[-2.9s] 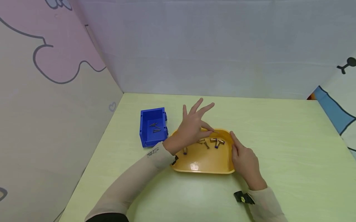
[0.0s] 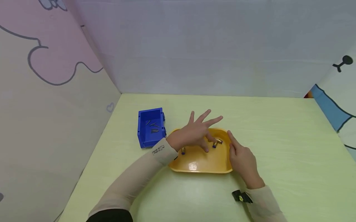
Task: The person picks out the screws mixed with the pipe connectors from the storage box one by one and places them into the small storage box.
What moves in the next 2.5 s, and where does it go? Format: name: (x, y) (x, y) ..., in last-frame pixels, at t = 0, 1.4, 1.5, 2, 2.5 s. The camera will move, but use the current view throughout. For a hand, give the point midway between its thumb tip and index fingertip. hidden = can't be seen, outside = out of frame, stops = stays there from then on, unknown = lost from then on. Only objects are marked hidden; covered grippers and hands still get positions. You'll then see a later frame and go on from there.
thin metal screw: hidden (207, 145) (207, 145) (209, 142) (205, 131)

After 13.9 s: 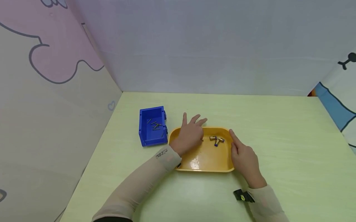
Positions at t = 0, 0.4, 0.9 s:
thin metal screw: (201, 141) (203, 138) (198, 125)
left hand: (201, 141) (202, 137) (198, 126)

